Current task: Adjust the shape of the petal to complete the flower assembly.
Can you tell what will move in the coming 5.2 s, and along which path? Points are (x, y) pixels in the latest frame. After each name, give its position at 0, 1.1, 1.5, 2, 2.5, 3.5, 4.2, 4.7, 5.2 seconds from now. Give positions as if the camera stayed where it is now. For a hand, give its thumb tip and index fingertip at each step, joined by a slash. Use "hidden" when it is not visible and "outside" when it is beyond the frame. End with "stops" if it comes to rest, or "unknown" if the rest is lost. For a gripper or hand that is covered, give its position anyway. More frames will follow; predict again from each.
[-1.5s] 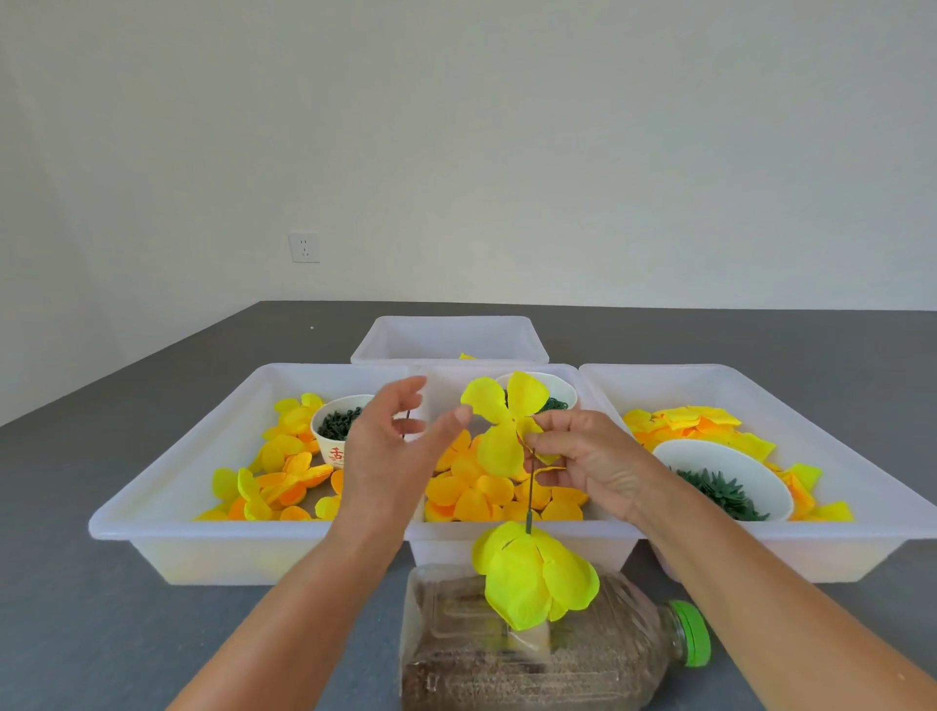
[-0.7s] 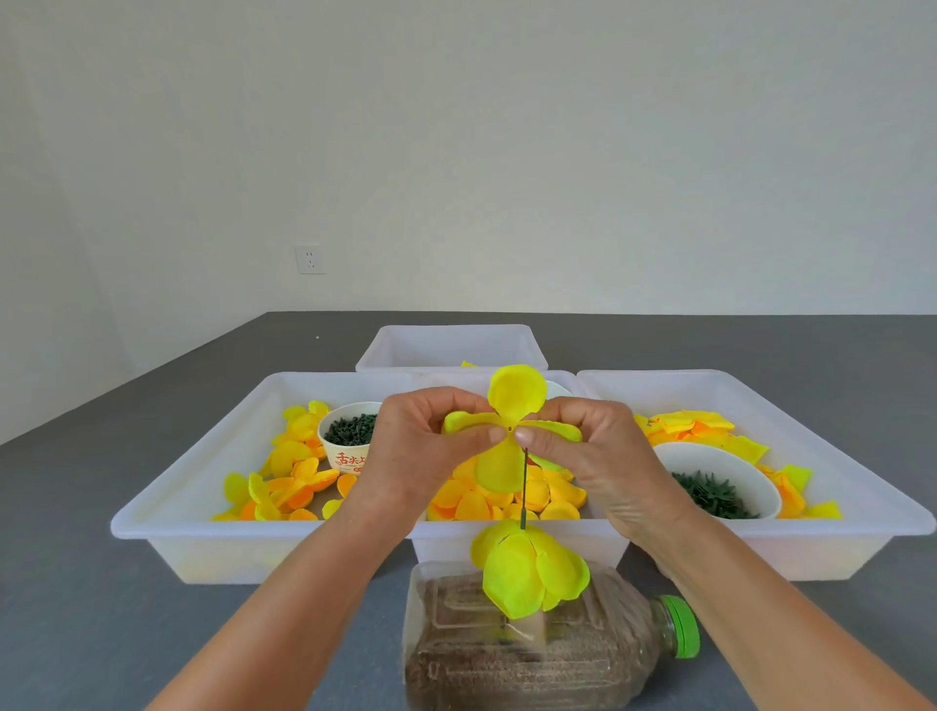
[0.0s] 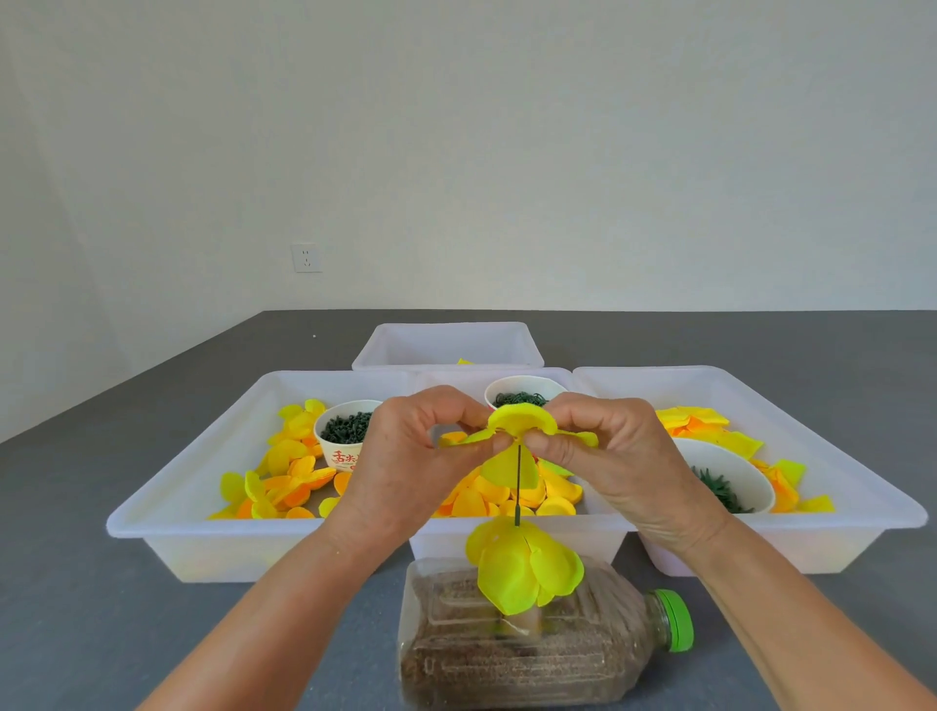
rounded yellow petal layer: (518, 437) (531, 483) (525, 508) (526, 524) (525, 534) (522, 542) (526, 542) (521, 543) (520, 555)
left hand: (510, 436)/(508, 424) (497, 450)/(502, 459) (499, 472)/(504, 470) (495, 495)/(502, 496) (504, 499)/(508, 500) (504, 518)/(508, 503) (546, 612)/(523, 560) (505, 590)/(497, 578) (488, 585)/(482, 596)
right hand: (527, 442)/(512, 438) (530, 460)/(526, 460) (538, 476)/(525, 479) (539, 494)/(524, 494) (535, 500)/(526, 496) (535, 523)/(522, 520) (537, 517)/(521, 514) (497, 506)/(505, 503) (494, 527)/(513, 526)

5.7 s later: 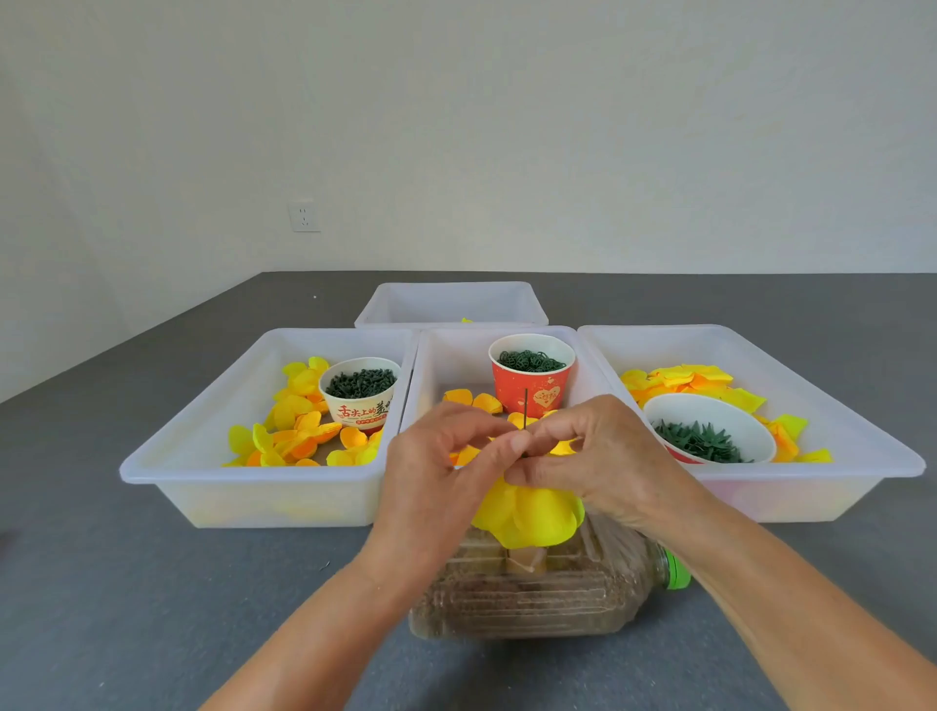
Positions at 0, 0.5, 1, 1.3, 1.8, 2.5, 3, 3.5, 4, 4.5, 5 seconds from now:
pointed yellow petal layer: hidden hidden hidden hidden hidden hidden (686, 369) (657, 352) (612, 334) (543, 341) (536, 362)
left hand: (526, 436)/(531, 435) (544, 459)/(530, 466) (540, 455)/(521, 475) (539, 465)/(527, 480) (519, 476)/(544, 455) (554, 395)/(571, 391) (560, 405)/(582, 403) (558, 403)/(577, 404) (565, 335)/(568, 349) (535, 339)/(535, 330) (530, 356)/(527, 351)
right hand: (497, 473)/(498, 460) (519, 480)/(524, 467) (528, 490)/(522, 468) (531, 480)/(526, 467) (666, 368)/(655, 368) (692, 394)/(693, 397) (713, 385)/(708, 382) (669, 352)/(657, 336) (617, 322)/(624, 307) (547, 344)/(547, 313) (529, 364)/(534, 352)

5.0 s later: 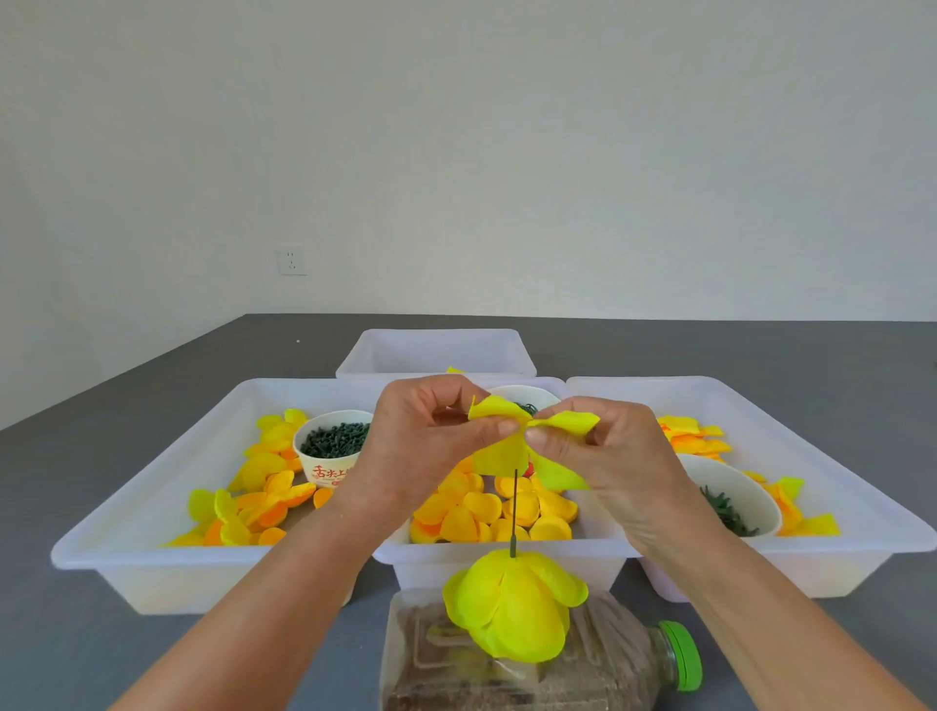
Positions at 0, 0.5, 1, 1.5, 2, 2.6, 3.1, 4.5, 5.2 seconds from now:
pointed yellow petal layer: (526, 434) (517, 458) (524, 491) (525, 501) (516, 514) (511, 544) (508, 563) (513, 584) (518, 586)
left hand: (519, 429)/(515, 421) (489, 449)/(499, 436) (468, 477)/(480, 472) (499, 465)/(493, 474) (484, 477)/(495, 483) (484, 501)/(495, 508) (465, 510)/(494, 512) (447, 542)/(498, 546) (513, 576)/(523, 548)
right hand: (518, 433)/(523, 424) (520, 470)/(511, 453) (523, 482)/(518, 465) (533, 476)/(516, 474) (548, 496)/(518, 488) (542, 517)/(516, 517) (542, 530)/(517, 537) (557, 590)/(506, 575) (521, 549)/(514, 554)

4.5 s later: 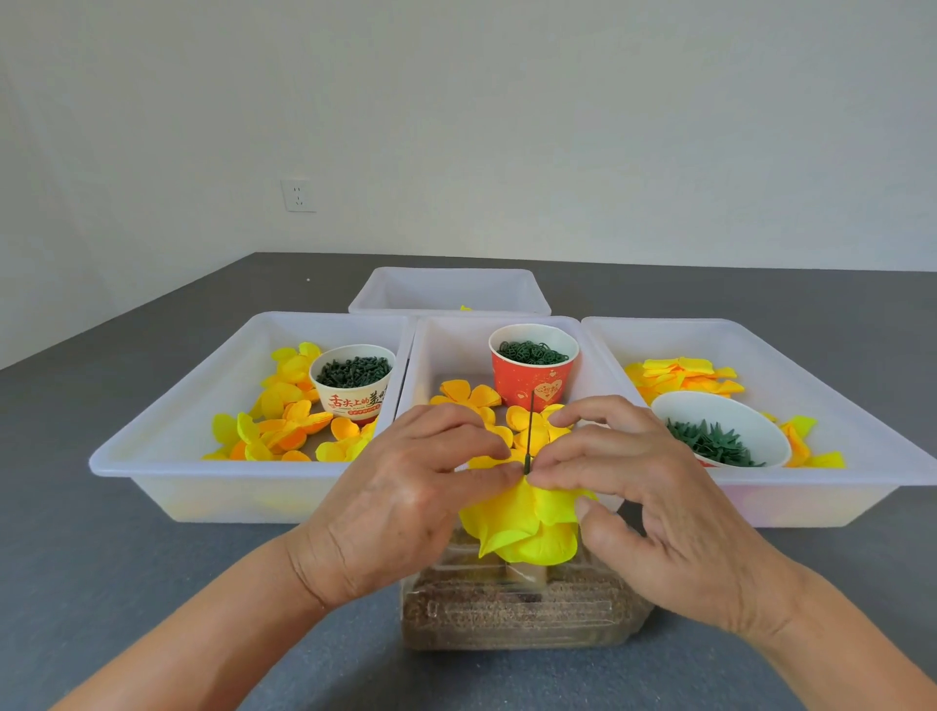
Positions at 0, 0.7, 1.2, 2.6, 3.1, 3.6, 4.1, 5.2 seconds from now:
yellow artificial flower on wire stem: (527, 525) (528, 522) (526, 523) (524, 505) stops
pointed yellow petal layer: hidden hidden hidden hidden hidden hidden (633, 375) (582, 348)
bunch of yellow-orange petals: (684, 374) (684, 374) (684, 374) (676, 361) (684, 324) (682, 340) (715, 372) (715, 372)
left hand: (465, 457)/(513, 464) (527, 491)/(538, 466) (540, 480)/(527, 478) (574, 371)/(593, 366) (577, 391)/(595, 388) (581, 395)/(596, 394) (583, 390)/(596, 390) (578, 336)/(577, 334)
right hand: (571, 500)/(521, 488) (536, 466)/(530, 469) (519, 471)/(532, 477) (709, 376)/(698, 384) (694, 345)/(702, 332) (715, 356)/(695, 341) (635, 385)/(629, 372) (587, 335)/(579, 335)

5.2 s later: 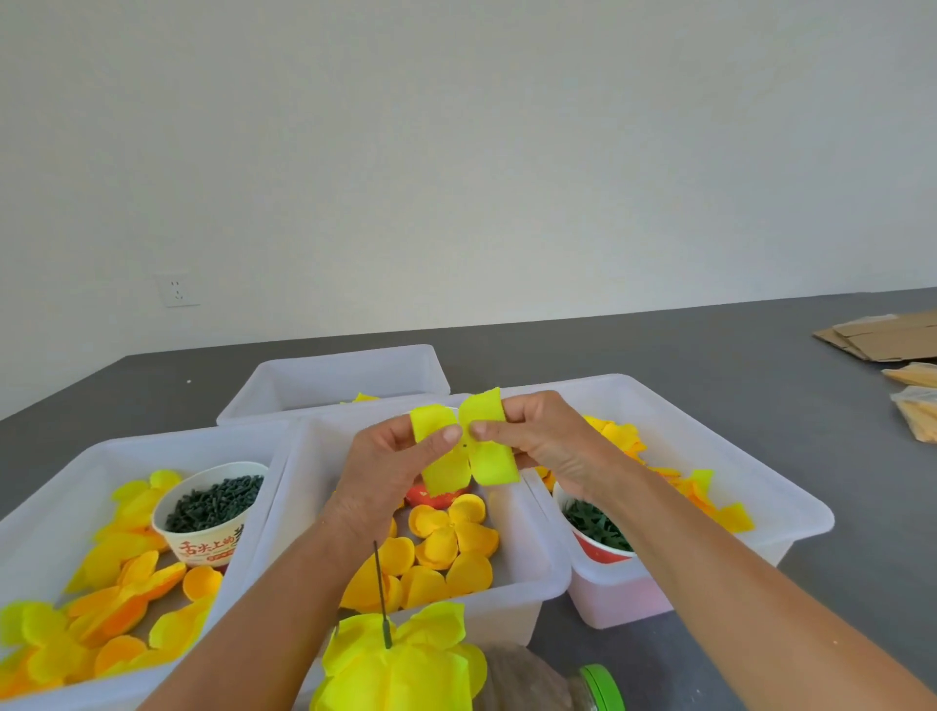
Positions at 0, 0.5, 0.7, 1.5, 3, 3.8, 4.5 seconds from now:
pointed yellow petal layer: (466, 443) (439, 430) (423, 432) (374, 496) (390, 580) (388, 600) (394, 652)
left hand: (455, 433)/(460, 427) (422, 418)/(433, 414) (407, 430)/(408, 421) (357, 485)/(367, 467) (320, 549)/(338, 555) (309, 560)/(343, 561) (332, 604)/(351, 603)
right hand: (469, 427)/(462, 427) (447, 443)/(452, 438) (437, 453)/(437, 443) (390, 496)/(369, 489) (426, 529)/(397, 530) (410, 534)/(390, 540) (402, 582)/(394, 585)

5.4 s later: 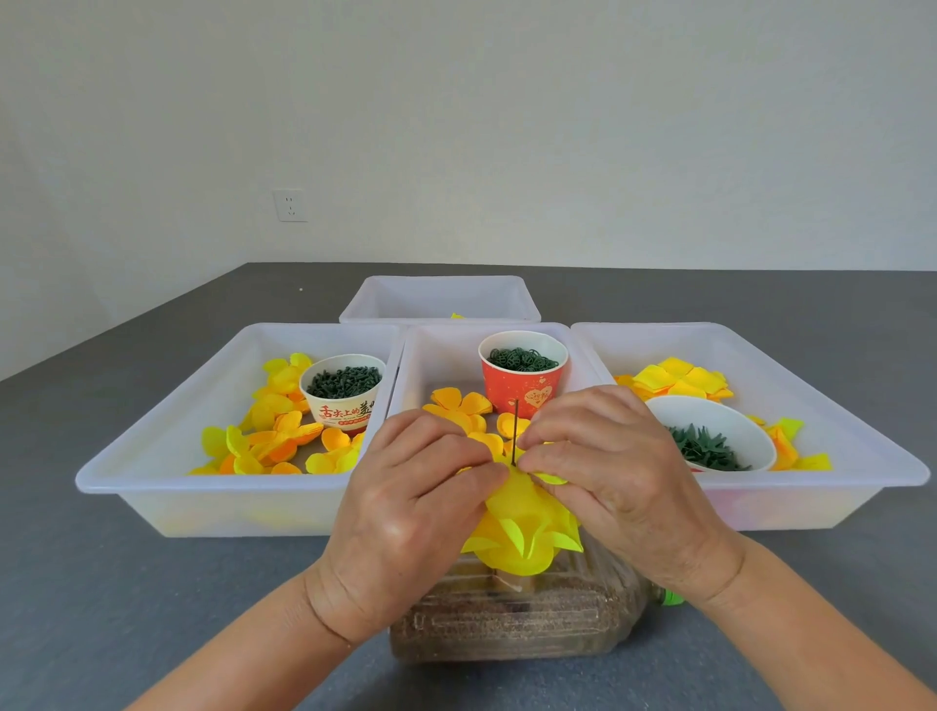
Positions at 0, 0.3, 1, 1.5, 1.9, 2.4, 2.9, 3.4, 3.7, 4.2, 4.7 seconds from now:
yellow artificial flower on wire stem: (521, 531) (520, 529) (516, 531) (518, 525) (518, 526) (542, 528) (537, 520) (544, 503) (533, 513) (532, 518) (526, 524)
pointed yellow petal layer: hidden hidden hidden hidden hidden hidden hidden hidden (621, 366) (647, 330) (565, 358)
left hand: (480, 450)/(493, 459) (486, 459)/(492, 470) (533, 473)/(507, 470) (533, 476)/(503, 487) (527, 478)/(497, 491) (537, 483)/(506, 499) (532, 487)/(498, 496) (537, 482)/(498, 490) (526, 484)/(494, 491) (542, 485)/(501, 492) (535, 478)/(510, 491)
right hand: (535, 457)/(525, 460) (527, 457)/(523, 468) (555, 469)/(526, 492) (568, 460)/(559, 476) (574, 479)/(567, 491) (677, 374)/(659, 375) (659, 398)/(681, 390) (622, 404)/(610, 375) (643, 349)/(640, 361) (660, 331)/(663, 321) (561, 364)/(568, 344)

